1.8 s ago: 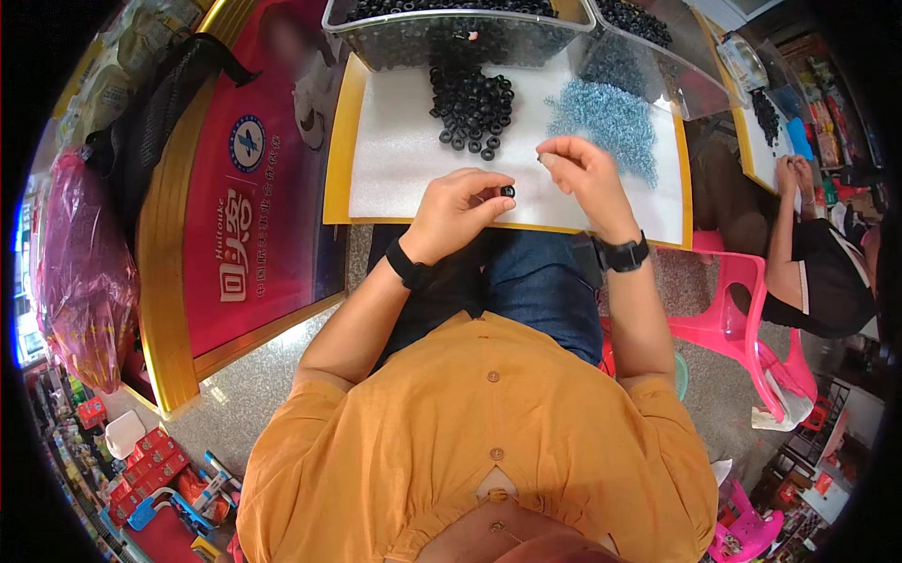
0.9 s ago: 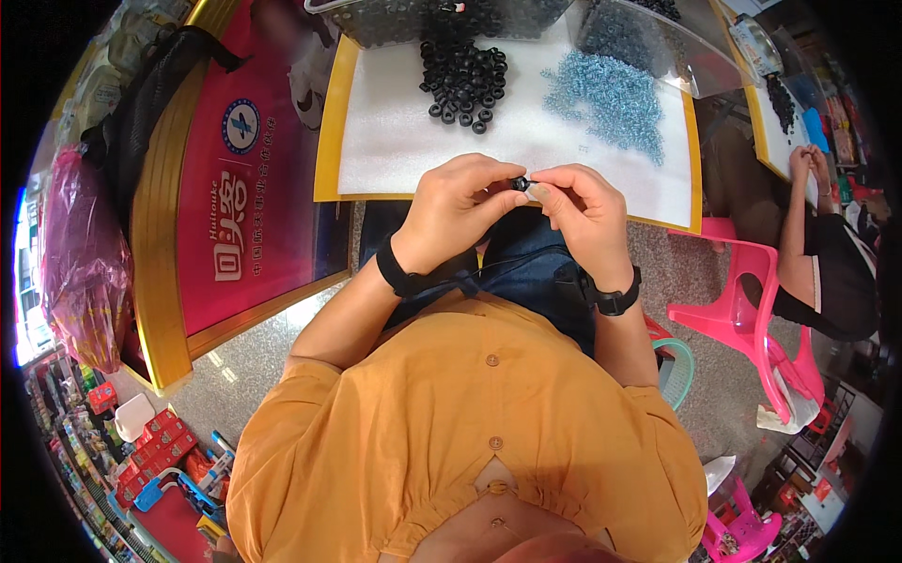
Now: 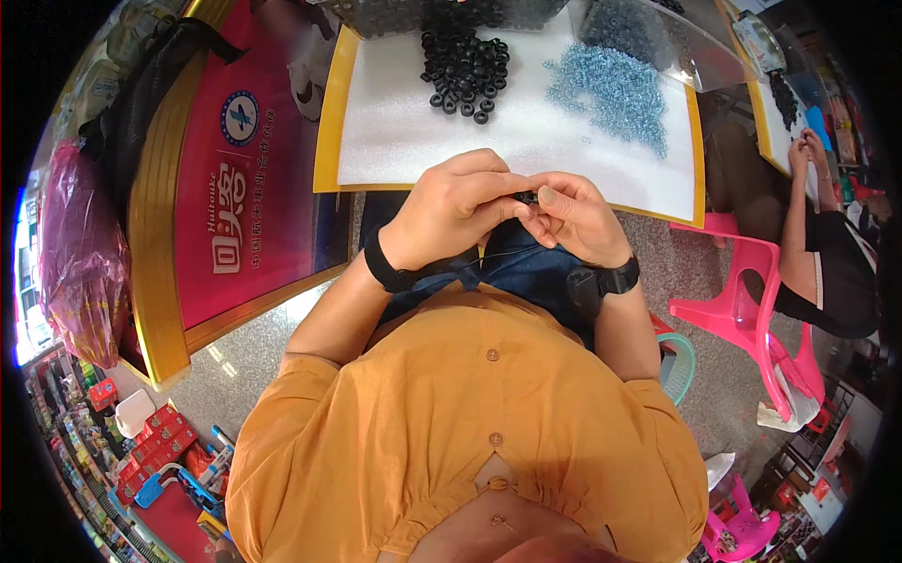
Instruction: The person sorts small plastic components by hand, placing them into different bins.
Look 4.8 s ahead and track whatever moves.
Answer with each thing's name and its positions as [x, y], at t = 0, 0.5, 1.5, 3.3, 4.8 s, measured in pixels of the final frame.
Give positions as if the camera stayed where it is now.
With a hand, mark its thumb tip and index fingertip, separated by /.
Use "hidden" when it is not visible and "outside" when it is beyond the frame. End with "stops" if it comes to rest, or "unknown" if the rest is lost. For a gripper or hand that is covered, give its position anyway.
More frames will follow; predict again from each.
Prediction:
left hand: [520, 207]/[531, 179] [515, 219]/[527, 190] [518, 218]/[530, 184] [522, 205]/[532, 174] [498, 158]/[501, 149]
right hand: [545, 186]/[518, 188] [543, 191]/[509, 193] [545, 189]/[504, 192] [543, 198]/[539, 183] [501, 62]/[491, 47]

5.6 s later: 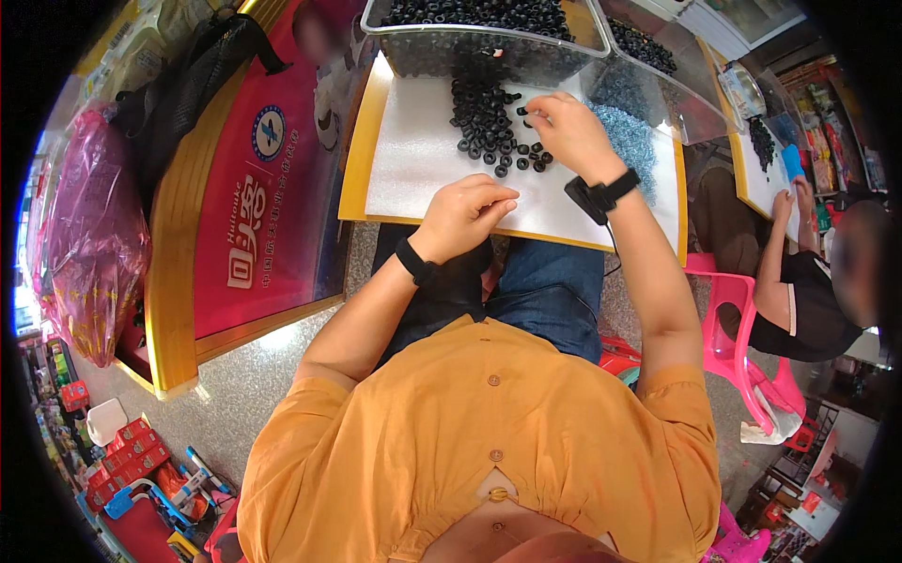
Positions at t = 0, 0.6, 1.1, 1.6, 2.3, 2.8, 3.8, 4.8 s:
black plastic ring: [521, 111] [524, 189] [538, 231] [527, 202] [531, 212] [528, 208] [524, 201] [537, 219]
left hand: [512, 204]/[513, 197] [512, 193]/[518, 179] [530, 227]/[537, 227] [531, 214]/[529, 196] [532, 221]/[534, 210] [531, 220]/[540, 205] [524, 213]/[528, 195] [536, 234]/[542, 209]
right hand: [534, 119]/[531, 110] [531, 196]/[527, 163] [541, 239]/[540, 220] [586, 194]/[586, 186] [545, 218]/[541, 203] [536, 228]/[534, 206] [542, 145]/[540, 137] [554, 229]/[555, 215]

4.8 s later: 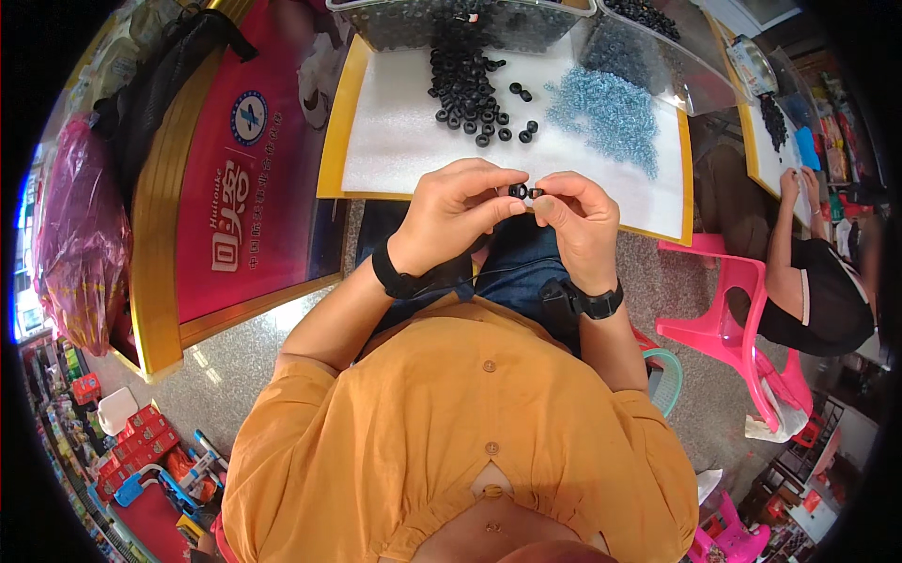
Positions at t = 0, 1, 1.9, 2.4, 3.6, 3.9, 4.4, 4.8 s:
black plastic ring: [517, 190] [520, 206] [520, 217] [518, 214] hidden hidden hidden hidden
small black plastic insert: [536, 193] [531, 207] [525, 217] [526, 218] hidden hidden hidden hidden
left hand: [517, 207]/[523, 179] [520, 219]/[529, 191] [519, 230]/[529, 196] [517, 233]/[529, 201] [487, 169]/[498, 154] [491, 168]/[496, 159] [497, 172]/[502, 164] [497, 174]/[502, 165]
right hand: [537, 201]/[538, 186] [541, 206]/[534, 189] [544, 210]/[507, 200] [544, 213]/[506, 201] [620, 100]/[603, 96] [687, 9]/outside [520, 70]/[510, 58] [539, 135]/[536, 126]

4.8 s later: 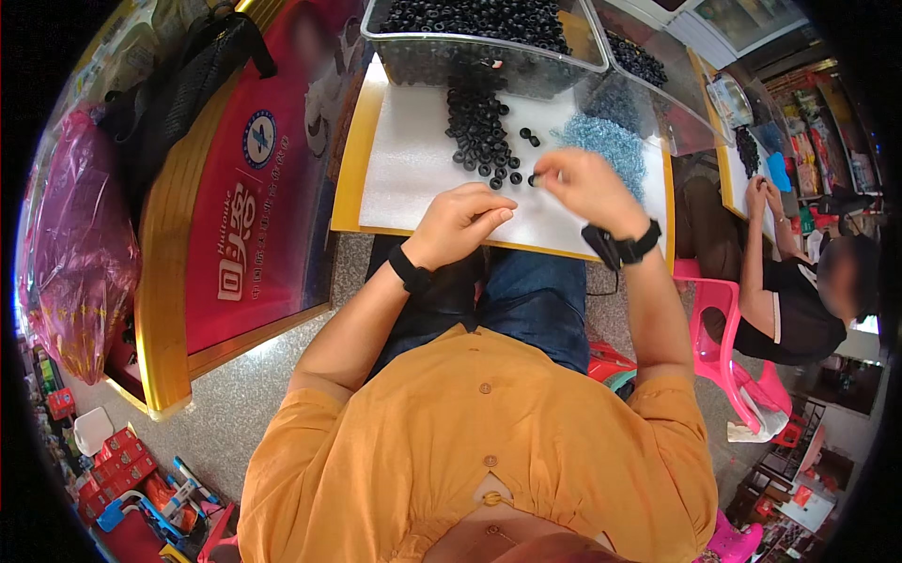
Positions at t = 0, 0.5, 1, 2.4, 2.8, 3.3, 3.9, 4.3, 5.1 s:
black plastic ring: [534, 141] [534, 141] hidden [496, 195] [498, 200] [507, 209] [516, 213] [523, 227] [508, 215]
small black plastic insert: [536, 176] [536, 210] stops
tiny translucent blue component: hidden hidden hidden hidden [553, 193] [521, 207] [523, 212] [526, 228] [510, 214]
left hand: [508, 214]/[511, 206] [505, 212]/[506, 204] [505, 207]/[506, 201] [499, 204]/[502, 188] [500, 210]/[503, 190] [507, 221]/[519, 197] [515, 224]/[521, 200] [526, 242]/[529, 216] [513, 226]/[517, 212]
right hand: [545, 178]/[541, 169] [546, 170]/[545, 165] [536, 130]/[535, 124] [582, 190]/[581, 180] [556, 201]/[554, 189] [528, 212]/[521, 200] [532, 218]/[531, 206] [540, 226]/[536, 214] [553, 215]/[547, 194]

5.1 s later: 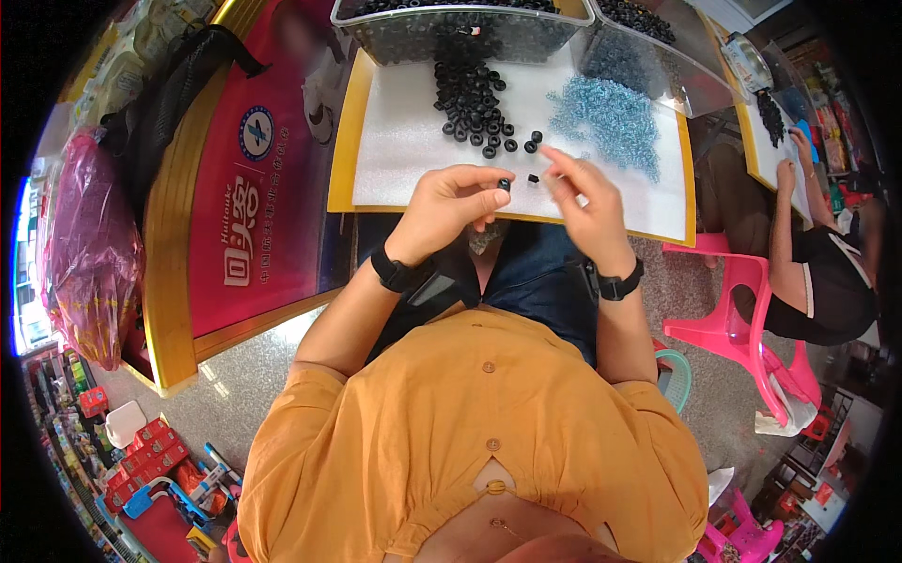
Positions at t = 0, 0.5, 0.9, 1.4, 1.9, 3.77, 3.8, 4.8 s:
black plastic ring: [505, 184] [505, 183] [515, 195] [517, 202] [520, 211] [505, 210] [506, 208] hidden
small black plastic insert: [533, 179] [531, 176] [526, 192] [529, 201] [533, 211] [512, 213] [512, 211] hidden
left hand: [507, 195]/[513, 181] [506, 197]/[509, 178] [518, 212]/[517, 183] [522, 220]/[520, 190] [520, 227]/[524, 195] [510, 225]/[515, 198] [510, 223]/[514, 196] [494, 175]/[500, 168]
right hand: [552, 182]/[543, 160] [534, 181]/[531, 168] [529, 199]/[527, 180] [532, 209]/[533, 191] [535, 218]/[533, 198] [530, 209]/[493, 206] [532, 207]/[493, 205] [661, 24]/[676, 5]

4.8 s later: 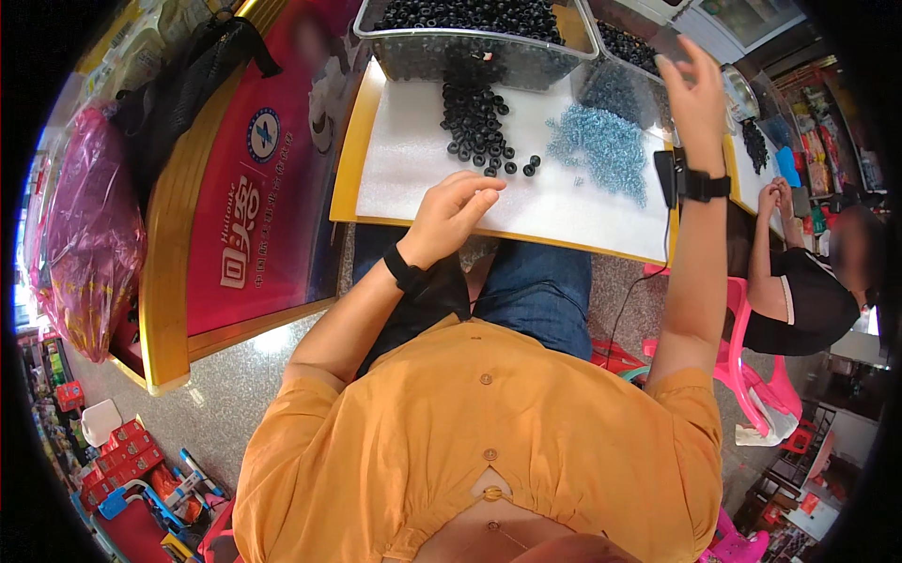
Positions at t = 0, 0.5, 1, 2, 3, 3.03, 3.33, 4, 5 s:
handful of black plastic rings: hidden hidden hidden [506, 28] [514, 59] [510, 77] [510, 111] [519, 136] [519, 136]
right hand: [663, 59]/[679, 41] [565, 157]/[565, 141] [578, 119]/[573, 97] [483, 37]/[471, 16] [523, 85]/[509, 74] [521, 102]/[509, 93] [513, 128]/[500, 116] [526, 121]/[510, 105] [526, 110]/[523, 101]

